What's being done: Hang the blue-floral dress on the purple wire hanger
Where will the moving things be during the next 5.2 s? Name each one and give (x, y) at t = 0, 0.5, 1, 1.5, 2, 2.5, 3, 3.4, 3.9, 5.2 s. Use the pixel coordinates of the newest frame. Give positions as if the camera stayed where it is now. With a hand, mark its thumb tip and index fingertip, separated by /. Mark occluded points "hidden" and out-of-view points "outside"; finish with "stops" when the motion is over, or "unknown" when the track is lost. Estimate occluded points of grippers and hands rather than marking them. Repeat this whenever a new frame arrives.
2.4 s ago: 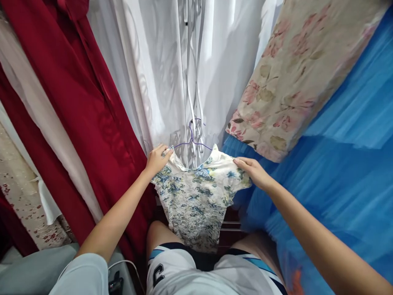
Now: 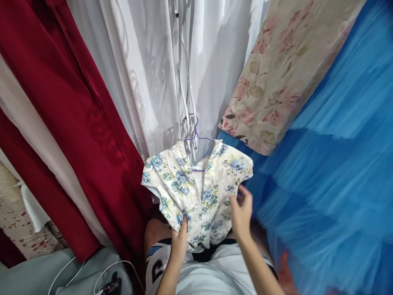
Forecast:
white blue-floral dress: (196, 197) (199, 197) (206, 193) (200, 187) (204, 195) (201, 192) (215, 192) (238, 218) (201, 204) (207, 186)
purple wire hanger: (198, 149) (205, 144) stops
left hand: (187, 217)/(183, 207) (196, 229)/(185, 216) (190, 222)/(183, 212) (213, 226)/(217, 226) (200, 149)/(201, 154) (152, 158)/(154, 158) (189, 177)/(191, 179) (232, 193)/(234, 182) (167, 190)/(165, 191) (168, 151)/(168, 153)
right hand: (232, 195)/(238, 185) (216, 205)/(216, 209) (204, 210)/(204, 220) (202, 146)/(204, 154) (202, 151)/(200, 159) (196, 176)/(195, 182) (230, 188)/(233, 195) (221, 197)/(218, 196) (216, 175)/(211, 166) (240, 153)/(238, 155)

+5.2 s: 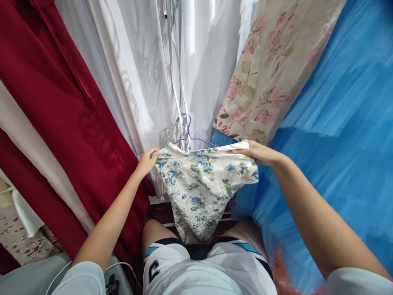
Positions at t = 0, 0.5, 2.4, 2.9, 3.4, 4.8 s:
white blue-floral dress: (200, 187) (197, 193) hidden hidden (180, 195) (182, 191)
purple wire hanger: (192, 143) (192, 143) hidden hidden (175, 148) (175, 148)
left hand: (162, 153)/(161, 155) (151, 164)/(153, 164) unknown
right hand: (230, 154)/(229, 155) (235, 150)/(223, 156) (214, 250)/(198, 240) (213, 242)/(199, 244) (195, 202)/(195, 198) (181, 182)/(189, 190)

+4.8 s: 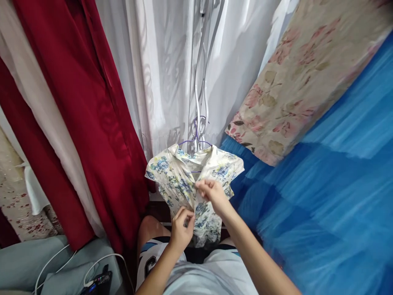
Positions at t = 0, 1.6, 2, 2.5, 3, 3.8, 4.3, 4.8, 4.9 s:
white blue-floral dress: (193, 193) (198, 198) (226, 230) (222, 187) (196, 186) (207, 188) (183, 233) (198, 193) (203, 185)
purple wire hanger: (196, 150) (196, 150) (196, 150) (196, 150) (196, 150) (205, 134) (185, 164) (225, 150) (223, 140)
left hand: (194, 217)/(196, 221) (181, 174)/(185, 176) (232, 208)/(233, 212) (196, 188)/(188, 192) (150, 158)/(149, 158) (182, 142)/(180, 143) (190, 147)/(190, 158) (182, 159)/(191, 158) (177, 180)/(184, 176)
right hand: (195, 183)/(203, 193) (201, 214)/(200, 207) (228, 204)/(222, 206) (229, 147)/(230, 149) (222, 154)/(220, 154) (245, 141)/(240, 145) (206, 198)/(206, 163) (237, 177)/(241, 154) (235, 164)/(237, 143)

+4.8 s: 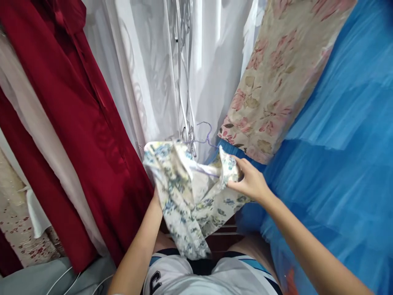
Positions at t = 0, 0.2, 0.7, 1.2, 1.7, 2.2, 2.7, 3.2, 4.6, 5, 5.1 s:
white blue-floral dress: (190, 198) (195, 189) (199, 198) (196, 195) (206, 193) (202, 193) (201, 197) (206, 202) (258, 262) (236, 206) (226, 201)
purple wire hanger: (203, 156) (201, 146) (196, 157) stops
left hand: (172, 167)/(182, 165) (170, 187)/(177, 183) (185, 224)/(182, 217) unknown
right hand: (226, 179)/(228, 156) (223, 166)/(224, 145) (220, 194)/(219, 186) (199, 219)/(204, 228) (208, 207)/(212, 218) (203, 164)/(203, 171) (201, 170)/(204, 177) (198, 193)/(202, 200) unknown

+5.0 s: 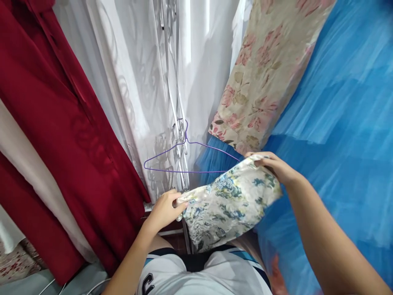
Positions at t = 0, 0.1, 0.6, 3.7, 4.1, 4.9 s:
white blue-floral dress: (226, 203) (217, 199) (197, 197) (177, 198) (180, 192) (181, 198)
left hand: (187, 203)/(179, 209) (184, 199)/(179, 205) (153, 198)/(158, 192) (161, 207)/(155, 199) (189, 223)/(189, 220) (171, 177)/(172, 165)
right hand: (247, 155)/(241, 156) (236, 149)/(230, 151) (210, 147)/(207, 145) (194, 204)/(197, 213) (183, 218)/(189, 226) (184, 168)/(186, 176)

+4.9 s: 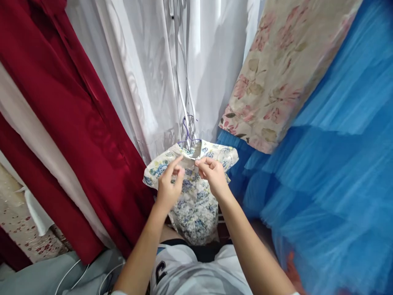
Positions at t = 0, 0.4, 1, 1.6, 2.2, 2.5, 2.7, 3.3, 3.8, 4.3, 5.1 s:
white blue-floral dress: (193, 193) (192, 189) (196, 192) (233, 220) (200, 191) (194, 179) (197, 183) (199, 186) (156, 226) (192, 180) (197, 187)
purple wire hanger: (189, 143) (189, 143) (189, 143) (189, 143) (189, 143) (189, 143) (189, 143) (180, 133) (154, 177) (205, 140) (198, 149)
left hand: (183, 172)/(184, 160) (164, 148)/(166, 147) (170, 180)/(172, 180) (218, 220)/(214, 223) (163, 184)/(159, 183) (150, 156)/(153, 155) (160, 143)/(159, 137) (170, 143)/(164, 148) (169, 141)/(182, 156) (150, 161)/(168, 158) unknown
right hand: (196, 163)/(199, 171) (192, 178)/(196, 183) (200, 205)/(201, 202) (231, 199)/(233, 203) (207, 148)/(207, 151) (210, 148)/(209, 151) (210, 148)/(209, 152) (225, 128)/(222, 138) (196, 193)/(191, 160) (229, 162)/(231, 141) (197, 206)/(197, 215)

